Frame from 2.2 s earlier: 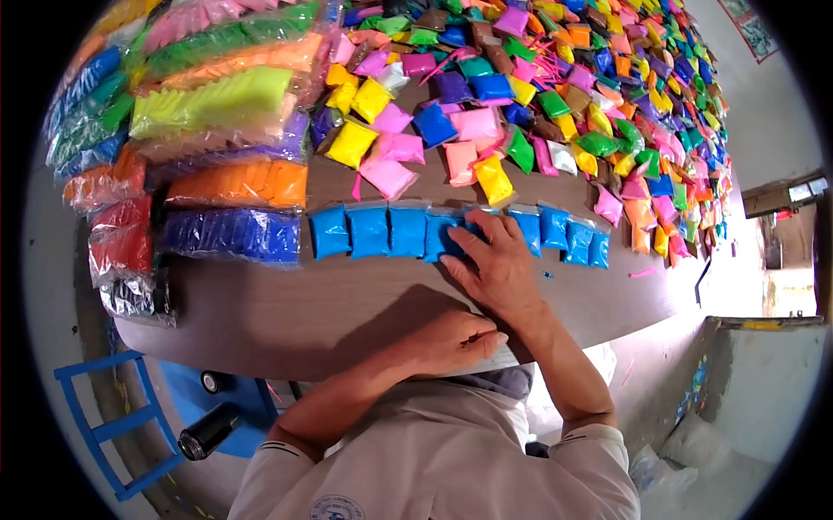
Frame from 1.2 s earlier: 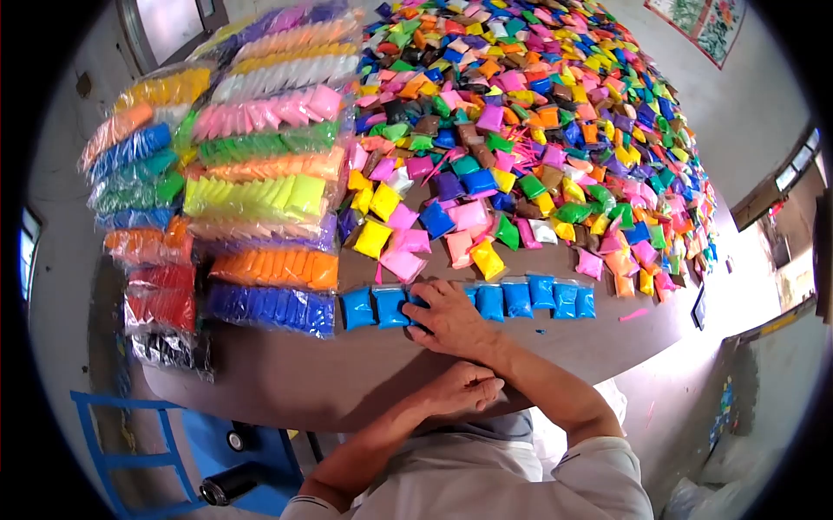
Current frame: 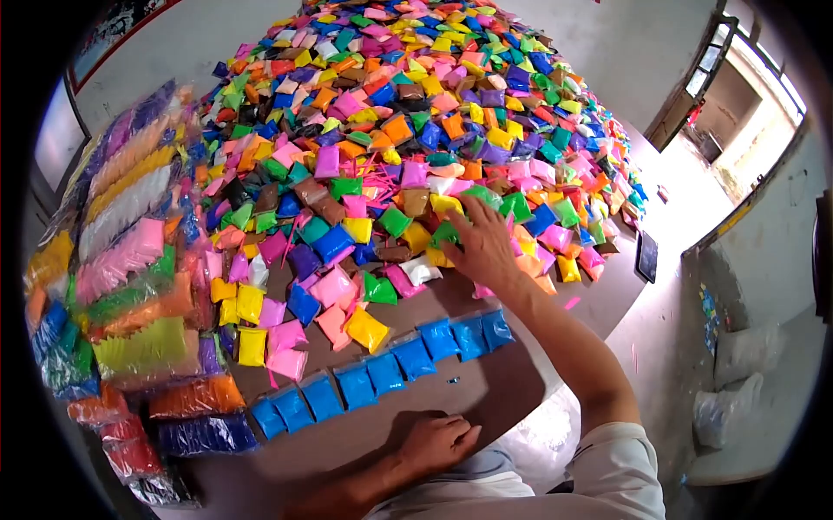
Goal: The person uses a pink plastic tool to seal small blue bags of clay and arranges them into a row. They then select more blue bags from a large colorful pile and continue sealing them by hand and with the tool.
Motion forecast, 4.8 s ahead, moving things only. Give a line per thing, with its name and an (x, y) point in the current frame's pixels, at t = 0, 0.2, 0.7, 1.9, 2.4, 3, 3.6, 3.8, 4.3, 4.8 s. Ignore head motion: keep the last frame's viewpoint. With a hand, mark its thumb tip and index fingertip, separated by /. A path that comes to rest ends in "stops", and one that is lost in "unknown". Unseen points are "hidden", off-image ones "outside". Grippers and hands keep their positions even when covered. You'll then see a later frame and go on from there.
left hand: (478, 431)/(463, 437) (476, 436)/(464, 441) (471, 443)/(466, 446) stops
right hand: (446, 243)/(451, 211) (431, 210)/(447, 167) (409, 180)/(409, 159) (389, 165)/(390, 143) (492, 151)/(490, 136) (405, 165)/(410, 135) (386, 171)/(383, 160) (450, 146)/(450, 135) (314, 190)/(300, 175) (431, 144)/(434, 127)

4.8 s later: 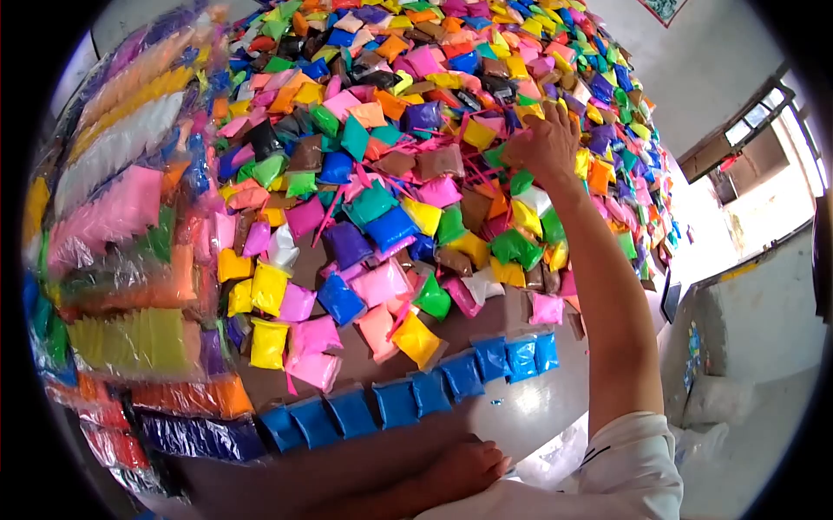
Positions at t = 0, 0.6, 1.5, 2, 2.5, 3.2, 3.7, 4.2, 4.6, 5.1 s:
right hand: (520, 136)/(525, 118) (456, 260)/(459, 227) (293, 178)/(296, 143) (484, 135)/(488, 115) (299, 140)/(285, 102) (441, 124)/(438, 105) (434, 86)/(444, 64) (348, 103)/(371, 67) (331, 131)/(337, 110) (375, 56)/(388, 38)

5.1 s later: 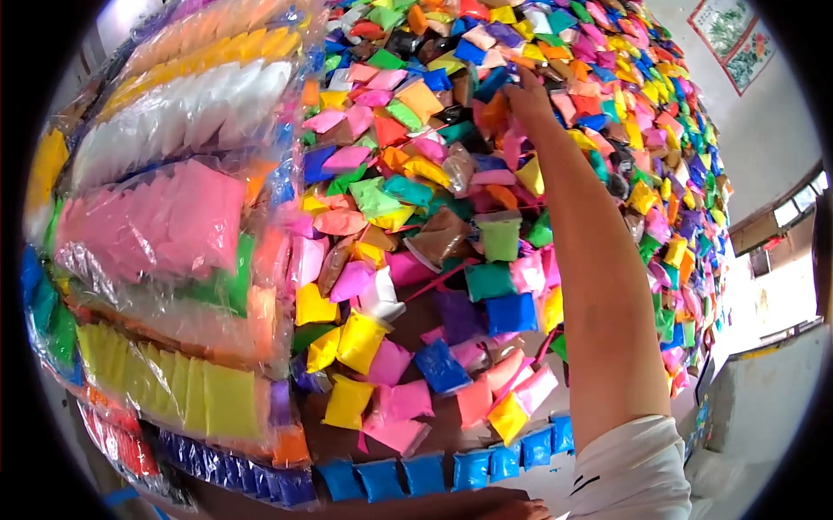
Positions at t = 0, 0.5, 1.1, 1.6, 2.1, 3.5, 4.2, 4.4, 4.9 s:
light blue clay bag: (491, 84) (530, 84) (605, 244) (630, 264) (641, 361) (565, 511) (553, 518) stops
left hand: (547, 514)/(538, 510) (544, 516)/(537, 514) (543, 519)/(534, 519) outside outside outside/(555, 513) outside outside outside/(542, 514)
right hand: (502, 84)/(515, 66) (537, 80)/(544, 78) (614, 249)/(611, 239) (623, 280)/(624, 268) (628, 370)/(631, 344) (571, 519)/(584, 498) outside/(565, 514) outside/(562, 517) outside/(568, 514)

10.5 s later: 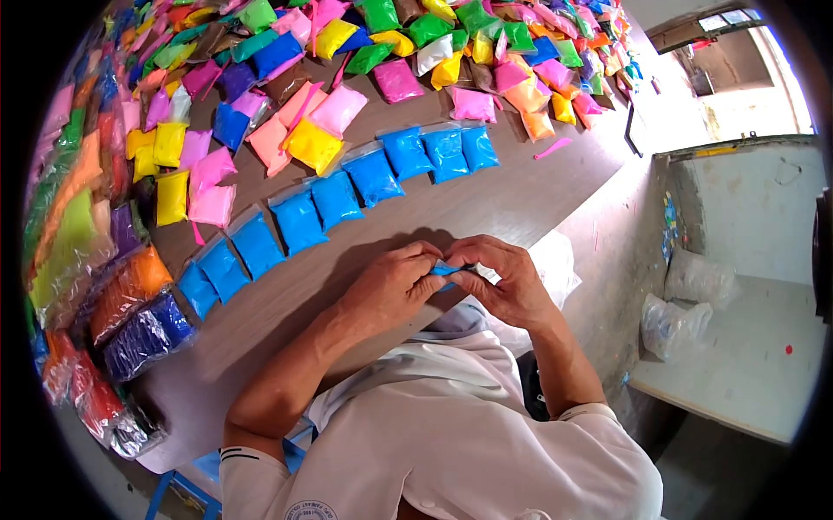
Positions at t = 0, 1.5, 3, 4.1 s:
pink plastic tool: (552, 149) (552, 149) (532, 193) (506, 250)
right hand: (452, 280)/(451, 260) (464, 275)/(466, 266) (541, 217)/(534, 181) (514, 245)/(496, 239)

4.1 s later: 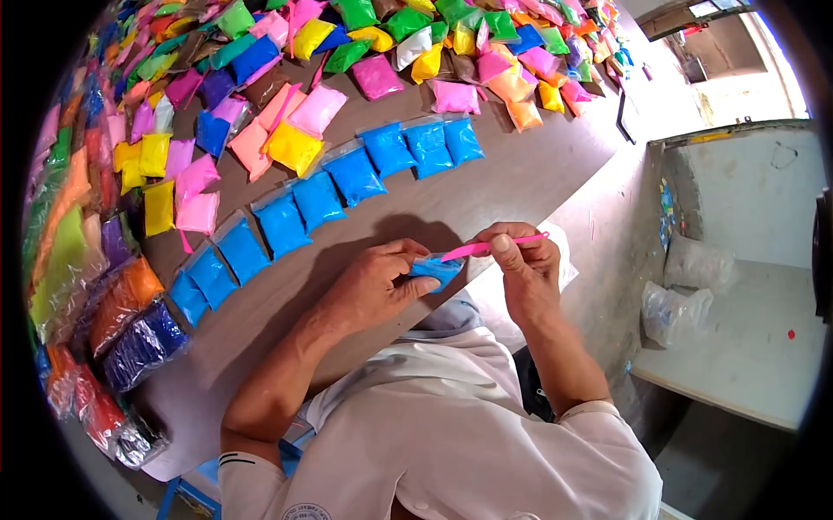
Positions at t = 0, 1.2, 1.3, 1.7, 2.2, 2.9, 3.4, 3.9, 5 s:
pink plastic tool: (489, 246) (475, 248) (474, 248) (468, 253) (523, 165) stops
right hand: (499, 239)/(481, 234) (481, 238)/(464, 239) (480, 238)/(462, 239) (468, 245)/(455, 244) (537, 149)/(565, 138) (453, 260)/(452, 255) (447, 266)/(446, 255) (455, 278)/(462, 254) (445, 281)/(444, 268)

